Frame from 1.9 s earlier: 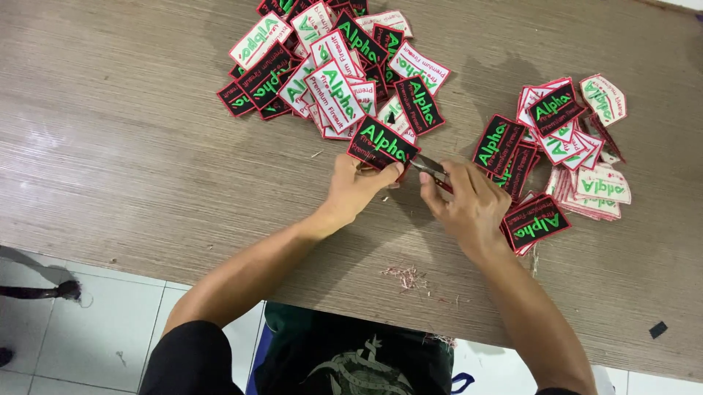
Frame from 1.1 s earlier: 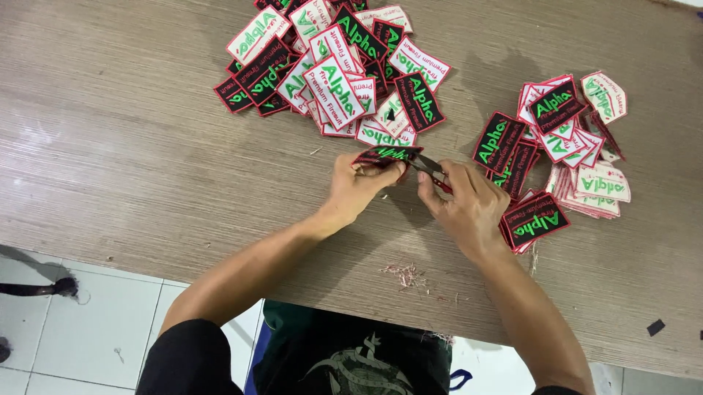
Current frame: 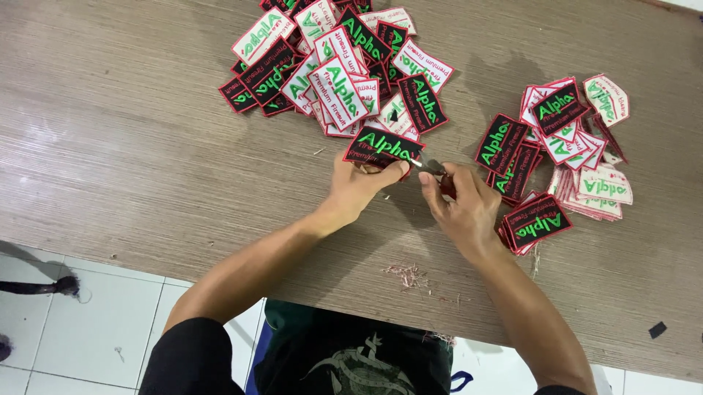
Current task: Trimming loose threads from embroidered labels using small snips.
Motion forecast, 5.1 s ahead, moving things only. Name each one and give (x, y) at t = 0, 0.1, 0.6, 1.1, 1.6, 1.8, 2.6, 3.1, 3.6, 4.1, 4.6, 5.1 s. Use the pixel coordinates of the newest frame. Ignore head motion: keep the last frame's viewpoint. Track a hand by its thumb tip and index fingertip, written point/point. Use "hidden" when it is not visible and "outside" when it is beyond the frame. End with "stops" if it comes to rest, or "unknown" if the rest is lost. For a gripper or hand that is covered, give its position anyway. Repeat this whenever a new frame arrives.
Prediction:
black embroidered Alpha label with red border: (384, 150) (384, 151) (386, 150) (385, 151) (384, 152) (385, 155) (387, 153) (388, 152) (388, 158) (388, 159) (390, 166) (387, 159)
left hand: (405, 166)/(397, 158) (403, 167)/(395, 161) (401, 166)/(394, 160) (403, 165)/(395, 161) (411, 171)/(403, 153) (410, 171)/(401, 153) (408, 172)/(400, 155) (408, 173)/(401, 157) (404, 175)/(398, 159) (414, 176)/(407, 156) (418, 180)/(410, 159) (405, 174)/(399, 157)

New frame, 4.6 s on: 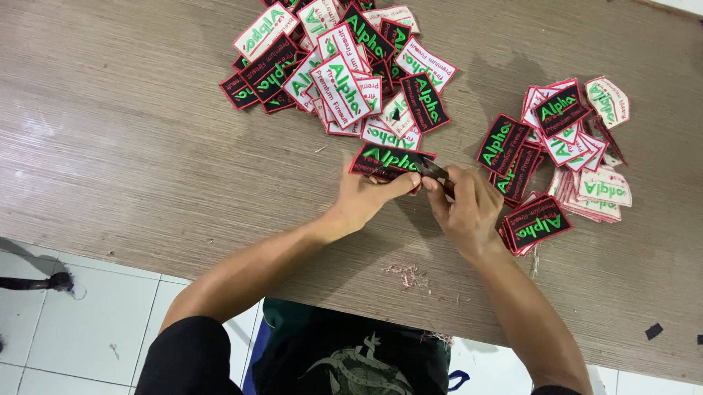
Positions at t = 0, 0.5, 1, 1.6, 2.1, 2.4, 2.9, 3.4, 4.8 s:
black embroidered Alpha label with red border: (392, 165) (389, 158) (410, 161) (395, 150) (394, 153) (393, 155) (405, 165) (401, 158) (393, 154)
small red-handled thread snips: (437, 174) (447, 177) (447, 189) (472, 163) (445, 174) (443, 174) (464, 165) (456, 176) (447, 172)
left hand: (420, 179)/(412, 159) (406, 173)/(401, 156) (420, 171)/(417, 179) (411, 169)/(411, 159) (410, 173)/(408, 167) (409, 173)/(407, 166) (416, 188)/(410, 179) (412, 173)/(411, 173) (404, 164)/(401, 165)
right hand: (428, 176)/(447, 173) (434, 182)/(453, 173) (441, 171)/(437, 170) (462, 168)/(468, 153) (430, 171)/(443, 165) (428, 172)/(443, 168) (416, 189)/(452, 150) (430, 171)/(435, 169) (427, 175)/(449, 169)

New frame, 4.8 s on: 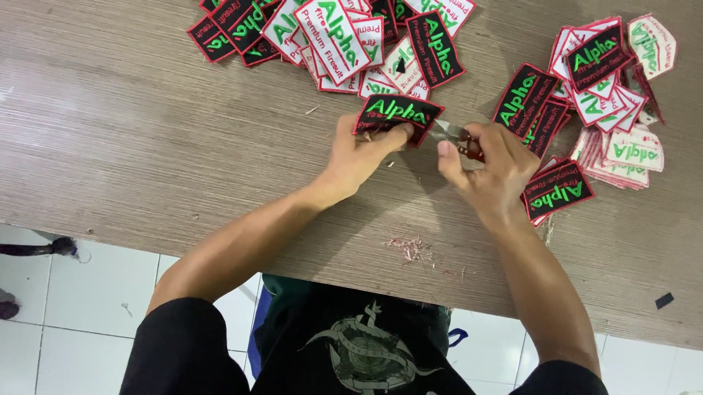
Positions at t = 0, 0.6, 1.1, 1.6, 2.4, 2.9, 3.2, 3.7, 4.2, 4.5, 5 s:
black embroidered Alpha label with red border: (398, 116) (402, 110) (401, 108) (403, 113) (401, 112) (423, 160) (419, 146) (423, 146) (425, 148) (431, 141) (423, 148)
small red-handled thread snips: (460, 138) (454, 140) (458, 143) (453, 144) (463, 138) (484, 134) (482, 116) (473, 129) (482, 125) (487, 127) (472, 137)
left hand: (410, 128)/(407, 129) (415, 132)/(414, 120) (414, 127)/(409, 117) (418, 130)/(410, 120) (416, 124)/(411, 117) (421, 136)/(424, 105) (410, 121)/(412, 100) (412, 120)/(412, 101) (416, 124)/(413, 102) (376, 84)/(391, 76) (405, 110)/(402, 119)
right hand: (437, 142)/(463, 135) (434, 142)/(462, 138) (438, 142)/(467, 137) (437, 142)/(463, 143) (428, 138)/(435, 140) (465, 126)/(456, 138) (484, 118)/(476, 124) (459, 122)/(470, 131) (462, 128)/(462, 132) (456, 128)/(455, 135) (445, 132)/(447, 136)

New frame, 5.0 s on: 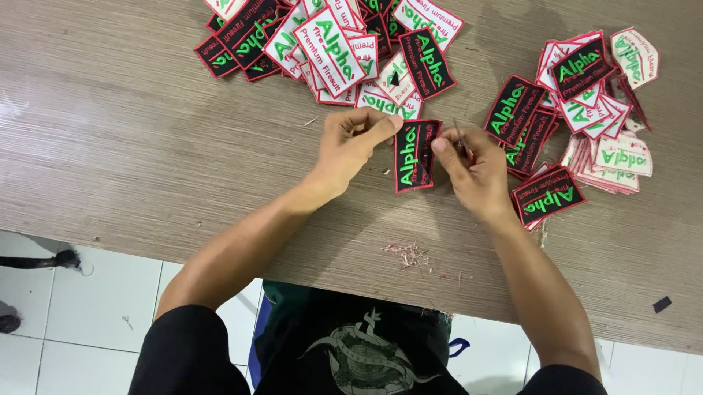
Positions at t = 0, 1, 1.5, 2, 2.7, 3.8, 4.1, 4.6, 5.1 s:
black embroidered Alpha label with red border: (416, 155) (426, 133) (421, 138) (425, 135) (423, 138) (432, 140) (434, 138) stops
small red-handled thread snips: (462, 144) (470, 133) (457, 143) (450, 144) (443, 154) (467, 160) (470, 156) (478, 157) (481, 155)
left hand: (397, 119)/(395, 128) (412, 143)/(418, 142) (407, 144)/(406, 158) (411, 142)/(415, 156) (419, 146)/(421, 151) (436, 149)/(420, 165) (431, 154)/(432, 149) (398, 110)/(418, 143) (436, 173)/(428, 145)
right hand: (437, 140)/(439, 144) (448, 129)/(446, 146) (441, 138)/(451, 129) (437, 150)/(455, 132) (439, 157)/(451, 146) (443, 146)/(446, 151) (440, 144)/(444, 155) (449, 141)/(450, 159) (451, 137)/(452, 153)

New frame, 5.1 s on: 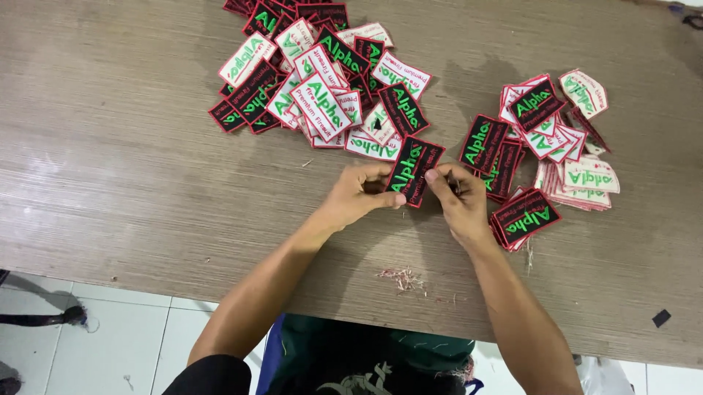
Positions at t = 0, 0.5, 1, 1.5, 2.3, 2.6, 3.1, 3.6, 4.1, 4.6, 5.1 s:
black embroidered Alpha label with red border: (414, 170) (398, 188) (404, 185) (402, 184) (410, 183) (411, 169) (413, 175) (405, 167) (406, 167) (408, 173) (407, 175)
small red-handled thread snips: (454, 183) (434, 197) (440, 194) (438, 192) (453, 190) (451, 183) (448, 183) (448, 170) (443, 173) (441, 177) (439, 182)
left hand: (413, 200)/(406, 178) (404, 176)/(397, 156) (385, 158)/(368, 126) (381, 154)/(352, 130) (381, 159)/(367, 137) (414, 184)/(409, 168) (414, 186)/(417, 189) (404, 176)/(407, 176) (411, 174)/(404, 186) stops
right hand: (426, 171)/(428, 184) (410, 193)/(420, 202) (414, 188)/(422, 202) (412, 185)/(419, 197) (427, 180)/(431, 201) (432, 170)/(432, 195) (424, 176)/(430, 191) (436, 170)/(454, 157) (435, 176)/(450, 165) (430, 176)/(445, 165) (430, 182)/(442, 173)

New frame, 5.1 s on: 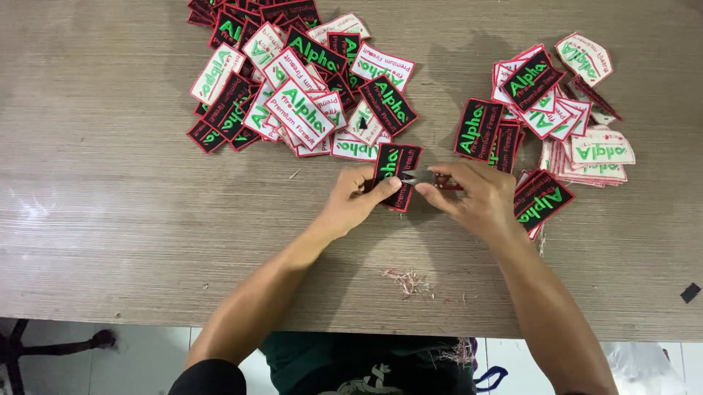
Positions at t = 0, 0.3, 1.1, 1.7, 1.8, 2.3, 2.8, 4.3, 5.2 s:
black embroidered Alpha label with red border: (395, 176) (395, 176) (385, 158) (379, 152) (380, 157) (380, 159) (388, 145) (376, 154) (375, 136)
small red-handled thread snips: (431, 180) (431, 182) (454, 165) (430, 178) (428, 177) (434, 187) (429, 180) (420, 167) (435, 148)
left hand: (397, 179)/(396, 190) (404, 175)/(385, 195) (395, 169)/(397, 162) (394, 172)/(392, 158) (395, 174)/(394, 163) (389, 169)/(392, 165) (395, 179)/(397, 163) (393, 177)/(392, 170) (396, 149)/(382, 155)
right hand: (420, 181)/(432, 170) (421, 181)/(431, 175) (445, 165)/(441, 170) (419, 180)/(435, 170) (417, 178)/(430, 170) (418, 187)/(437, 178) (418, 183)/(435, 174) (412, 168)/(429, 157) (425, 150)/(440, 142)

